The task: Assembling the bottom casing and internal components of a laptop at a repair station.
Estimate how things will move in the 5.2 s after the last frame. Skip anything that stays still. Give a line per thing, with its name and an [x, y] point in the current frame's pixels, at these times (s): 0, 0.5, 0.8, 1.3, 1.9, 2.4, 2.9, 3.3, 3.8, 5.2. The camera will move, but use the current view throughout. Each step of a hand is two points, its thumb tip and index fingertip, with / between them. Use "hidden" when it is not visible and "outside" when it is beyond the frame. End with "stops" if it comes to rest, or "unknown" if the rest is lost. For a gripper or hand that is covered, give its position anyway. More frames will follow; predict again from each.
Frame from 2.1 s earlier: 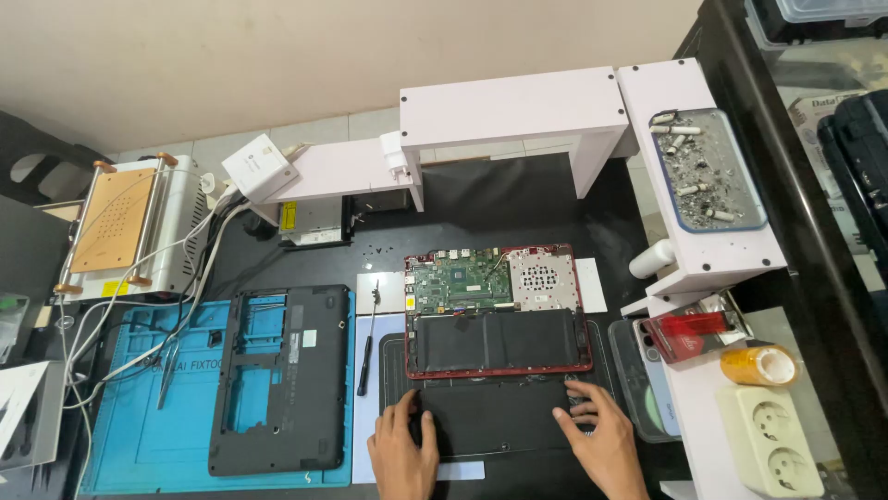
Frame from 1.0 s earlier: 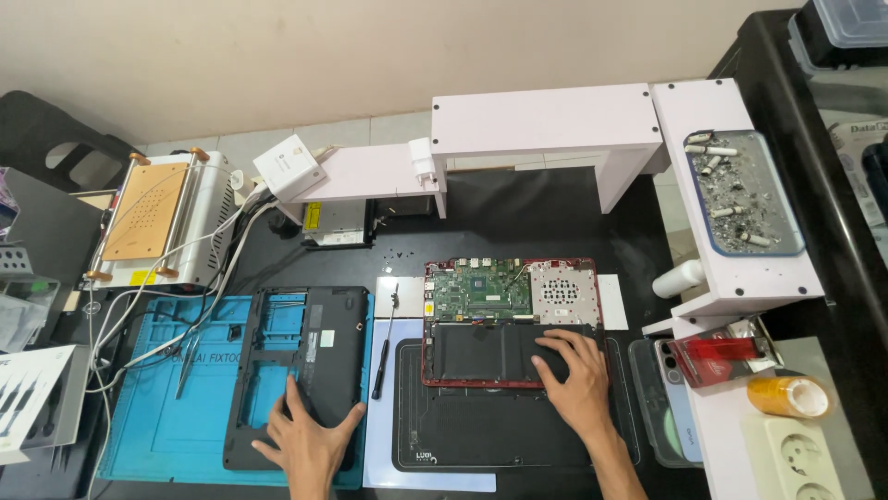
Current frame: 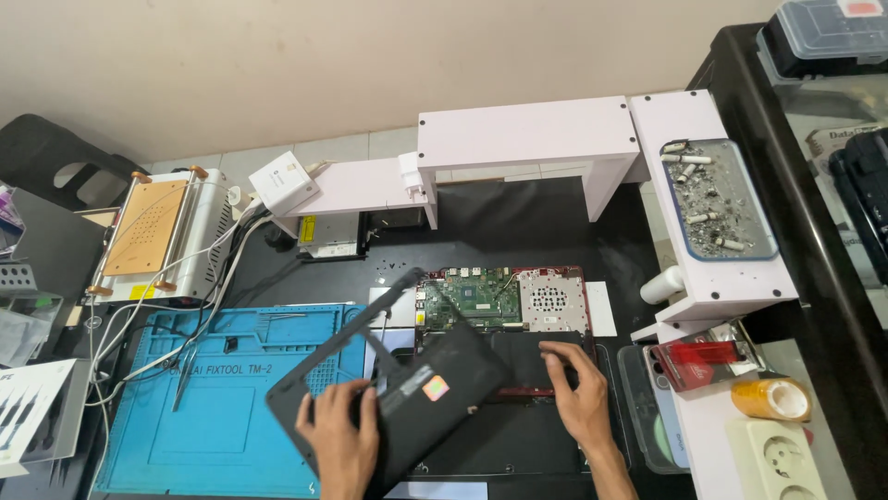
black laptop bottom casing: [391, 385] [499, 337] [505, 335] stops
left hand: [371, 393]/[365, 386] [469, 336]/[471, 324] [429, 356]/[412, 327] [426, 349]/[410, 324] [425, 352]/[410, 329] [424, 359]/[407, 336] [427, 362]/[409, 336] stops
right hand: [547, 358]/[544, 346] [591, 364]/[586, 344] [595, 364]/[592, 346] [599, 357]/[594, 338] [589, 363]/[597, 337] [589, 374]/[602, 348] [588, 375]/[602, 342] [588, 376]/[603, 344] [588, 377]/[606, 343] [585, 363]/[606, 351]

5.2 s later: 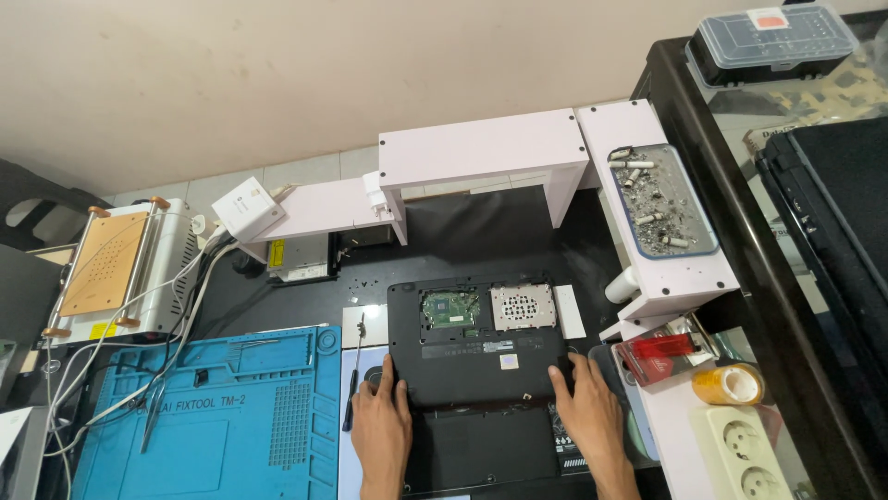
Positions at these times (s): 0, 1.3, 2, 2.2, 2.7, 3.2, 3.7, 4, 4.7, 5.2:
black laptop bottom casing: [477, 344] [477, 345] [477, 346] [477, 346] [476, 345] [480, 348] [471, 347] [467, 347] [470, 361] [475, 371]
red laptop body with motherboard: [477, 346] [477, 346] [477, 346] [477, 346] [476, 344] [479, 346] [470, 342] [466, 343] [467, 357] [473, 367]
left hand: [402, 384]/[383, 357] [428, 310]/[406, 281] [431, 311]/[415, 280] [433, 310]/[415, 280] [413, 295]/[390, 281] [378, 289]/[371, 283] [356, 304]/[370, 304] [348, 319]/[364, 313] [351, 341]/[367, 330] [371, 353]/[376, 340]
right hand: [554, 369]/[574, 355] [544, 357]/[568, 345] [545, 358]/[569, 345] [544, 358]/[568, 345] [544, 359]/[570, 348] [552, 364]/[567, 344] [548, 360]/[560, 333] [545, 355]/[557, 325] [574, 332]/[567, 319] [586, 330]/[575, 321]

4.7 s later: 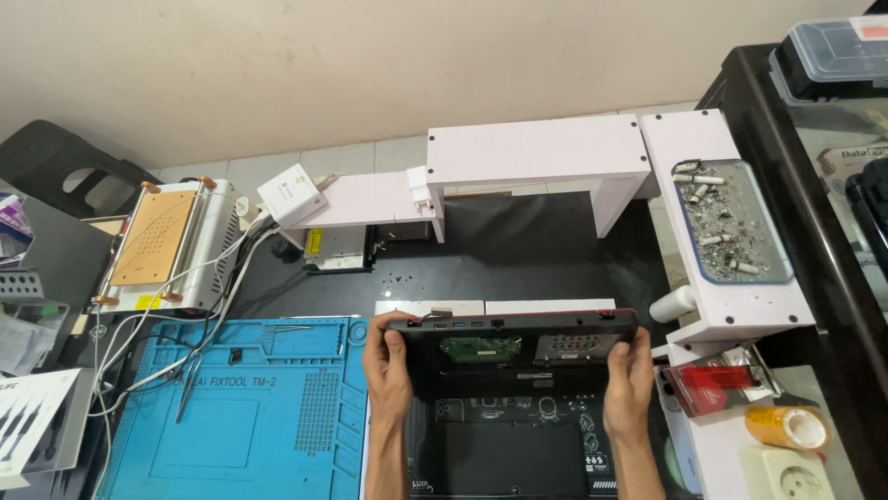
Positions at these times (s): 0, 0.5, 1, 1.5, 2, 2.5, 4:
black laptop bottom casing: [508, 361] [514, 372] [518, 377] [519, 377] [520, 375] [526, 374] [517, 377]
red laptop body with motherboard: [508, 357] [514, 368] [518, 373] [519, 373] [521, 371] [527, 370] [518, 373]
left hand: [392, 329]/[407, 320] [410, 343]/[415, 330] [447, 353]/[438, 327] [449, 360]/[424, 325] [500, 359]/[496, 325] [534, 362]/[524, 349] [602, 371]/[567, 363]
right hand: [620, 341]/[611, 327] [635, 342]/[622, 330] [641, 353]/[627, 337] [638, 355]/[624, 341] [640, 357]/[627, 340] [640, 359]/[625, 343] [633, 363]/[623, 349]

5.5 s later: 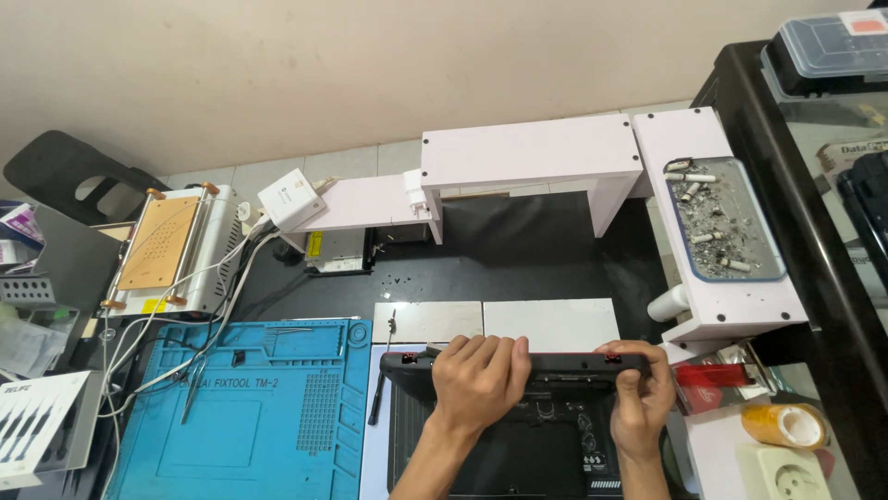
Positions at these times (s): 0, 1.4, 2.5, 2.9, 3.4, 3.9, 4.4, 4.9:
black laptop bottom casing: [512, 379] [509, 376] [511, 372] [504, 361] [456, 344] [481, 352] [489, 353] [491, 363]
red laptop body with motherboard: [512, 375] [509, 372] [511, 368] [504, 357] [460, 338] [483, 347] [492, 348] [494, 357]
left hand: [515, 336]/[501, 368] [361, 342]/[409, 353] [373, 363]/[419, 362] [342, 334]/[387, 341] [401, 273]/[401, 306] [478, 293]/[458, 327] [498, 299]/[467, 335] [506, 312]/[475, 339]
right hand: [623, 367]/[616, 355] [627, 361]/[618, 350] [624, 355]/[615, 345] [636, 363]/[623, 345] [545, 370]/[546, 349] [556, 362]/[549, 343] [569, 360]/[560, 335] [591, 362]/[611, 290]

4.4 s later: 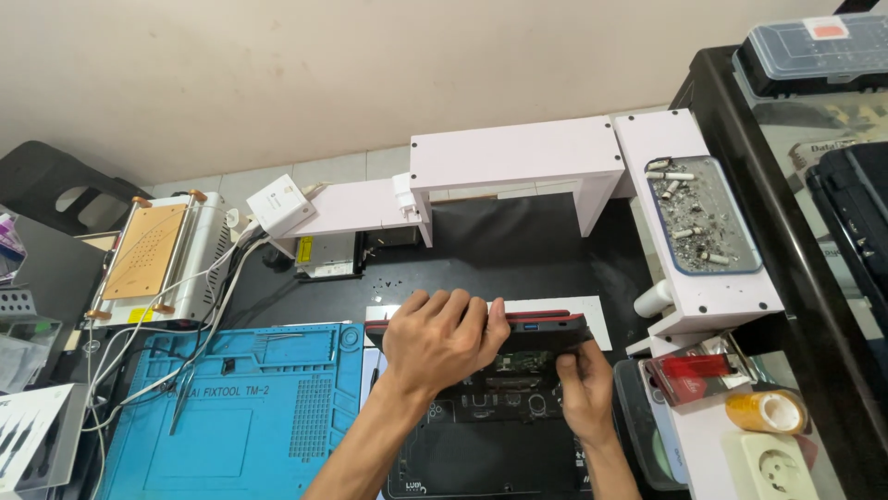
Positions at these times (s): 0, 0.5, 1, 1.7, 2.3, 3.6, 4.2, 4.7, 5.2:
black laptop bottom casing: [486, 353] [489, 360] [499, 364] [505, 370] [502, 369] [509, 373] [510, 368] [521, 360] [517, 348]
red laptop body with motherboard: [488, 347] [491, 354] [500, 357] [505, 360] [502, 359] [508, 365] [510, 360] [522, 356] [520, 349]
left hand: [493, 298]/[464, 333] [501, 310]/[472, 338] [485, 308]/[464, 340] [375, 320]/[421, 343] [357, 323]/[420, 351] [379, 354]/[418, 371] [398, 365]/[434, 363] [400, 349]/[439, 357] [365, 368]/[398, 386]
right hand: [563, 358]/[553, 334] [586, 356]/[602, 287] [594, 350]/[570, 327] [598, 360]/[572, 338] [605, 363]/[580, 341] [609, 365]/[579, 345] [612, 363]/[583, 342] [633, 365]/[612, 336] [660, 350]/[640, 330]

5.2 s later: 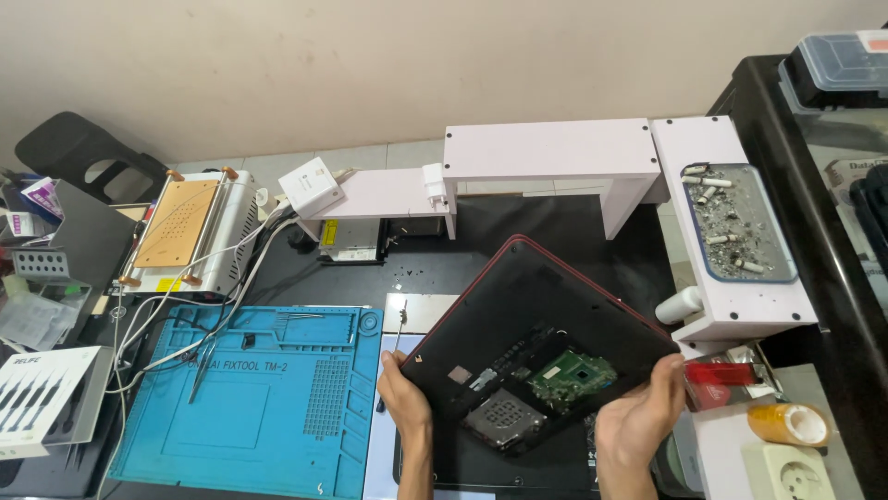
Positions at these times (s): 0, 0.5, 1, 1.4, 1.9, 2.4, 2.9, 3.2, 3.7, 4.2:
black laptop bottom casing: [534, 347] [469, 395] [496, 378] [519, 345] [525, 339] stops
red laptop body with motherboard: [537, 349] [471, 399] [496, 382] [519, 349] [524, 343] stops
black access cover panel: [516, 460] [516, 460] [516, 460] [516, 460] [516, 460] [516, 460] [516, 460] [516, 460] [524, 458] [517, 393]
left hand: [383, 354]/[413, 375] [346, 352]/[361, 389] [397, 361]/[412, 361] [428, 322]/[430, 320] [440, 338]/[435, 326] [438, 330]/[432, 325] [442, 334]/[435, 325] [462, 463]/[445, 399] [449, 497]/[442, 411] [434, 374]/[430, 353]
right hand: [684, 360]/[664, 339] [596, 392]/[580, 381] [611, 403]/[590, 395] [617, 391]/[599, 387] [613, 378]/[596, 380] [594, 380]/[589, 386] [597, 421]/[624, 397] [568, 488]/[577, 403] outside/[576, 419] [570, 408]/[586, 367]

